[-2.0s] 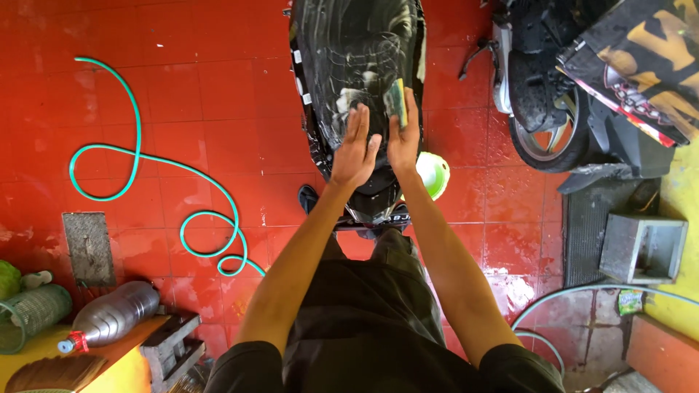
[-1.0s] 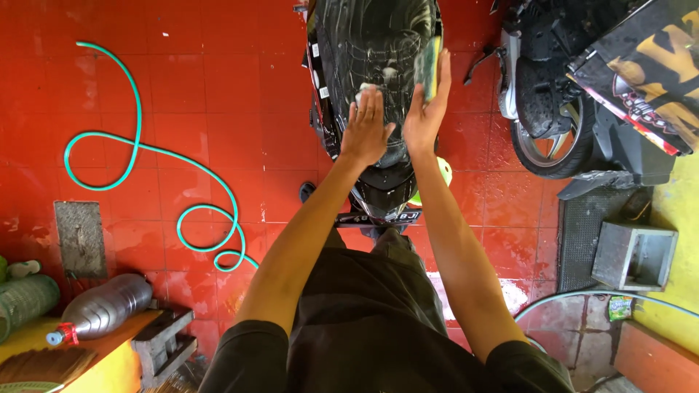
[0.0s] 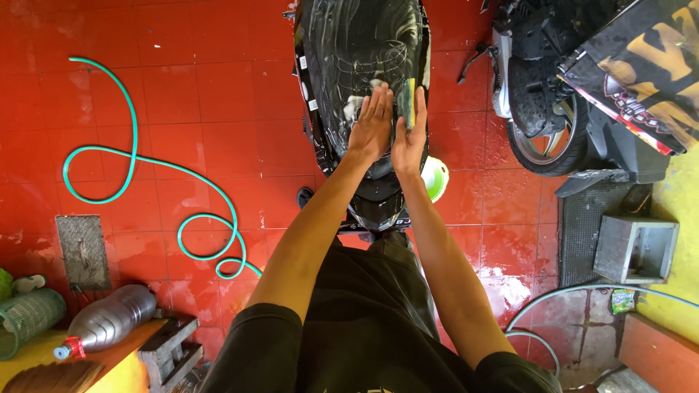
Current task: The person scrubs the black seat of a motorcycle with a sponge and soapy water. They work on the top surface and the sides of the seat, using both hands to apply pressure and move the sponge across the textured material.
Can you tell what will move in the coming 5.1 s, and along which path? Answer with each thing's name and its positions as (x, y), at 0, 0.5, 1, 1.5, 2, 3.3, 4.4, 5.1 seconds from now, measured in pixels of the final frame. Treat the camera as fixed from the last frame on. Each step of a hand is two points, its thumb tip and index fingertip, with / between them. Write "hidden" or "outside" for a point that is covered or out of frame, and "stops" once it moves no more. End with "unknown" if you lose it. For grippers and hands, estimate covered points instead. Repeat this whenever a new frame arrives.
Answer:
yellow and green sponge: (406, 104) (405, 100) (369, 121) (355, 87) (376, 88) (400, 49) (368, 56) (362, 145)
left hand: (391, 121)/(390, 92) (400, 116)/(393, 88) (375, 166)/(369, 134) (354, 169)/(340, 147) (361, 140)/(358, 126) (349, 99)/(341, 92) (343, 126)/(330, 110) (324, 149)/(327, 130)
right hand: (406, 115)/(425, 90) (404, 113)/(417, 88) (378, 138)/(372, 115) (348, 111)/(355, 80) (377, 102)/(382, 80) (385, 60)/(413, 45) (357, 70)/(378, 45) (349, 145)/(371, 136)

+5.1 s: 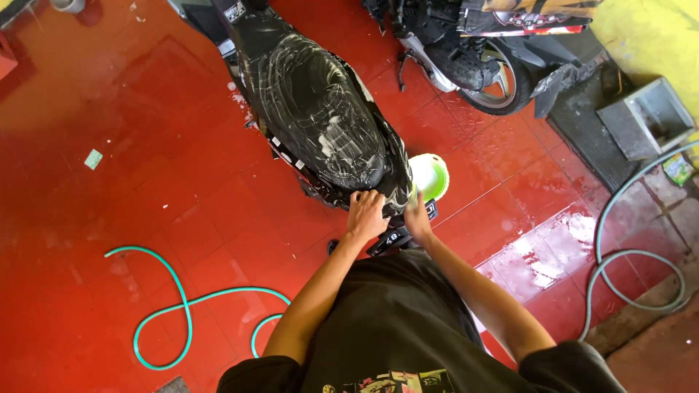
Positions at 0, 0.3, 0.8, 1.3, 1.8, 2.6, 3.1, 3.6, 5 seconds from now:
yellow and green sponge: (412, 198) (411, 206) (409, 222) (409, 174) (406, 178) (412, 186) (421, 193) (404, 189) (342, 98)
left hand: (390, 218)/(384, 203) (387, 216)/(387, 192) (387, 218)/(388, 194) (391, 218)/(385, 190) (384, 247)/(379, 215) (331, 170)/(331, 180) (348, 157)/(319, 150) (349, 157)/(328, 145) (340, 117)/(324, 106)
right hand: (403, 204)/(415, 187) (404, 182)/(405, 180) (420, 194)/(401, 195) (404, 175)/(415, 157) (403, 187)/(404, 169) (409, 195)/(411, 177) (415, 201)/(423, 179) (391, 186)/(402, 167) (333, 95)/(337, 102)

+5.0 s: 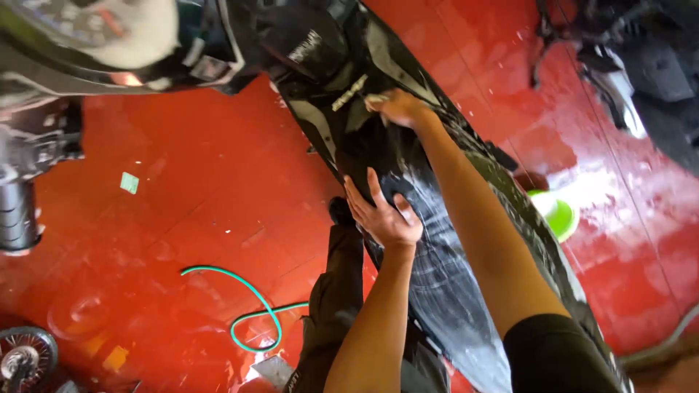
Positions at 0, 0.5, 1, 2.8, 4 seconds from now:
yellow and green sponge: (378, 105) (494, 260) (529, 329) (427, 276) (448, 285)
left hand: (398, 196)/(368, 168) (390, 193)/(362, 163) (388, 189)/(361, 163) (381, 176)/(358, 157) (375, 173)/(353, 154)
right hand: (367, 103)/(370, 107) (488, 272)/(486, 238) (519, 323)/(535, 304) (416, 276)/(445, 265) (502, 352)/(543, 354)

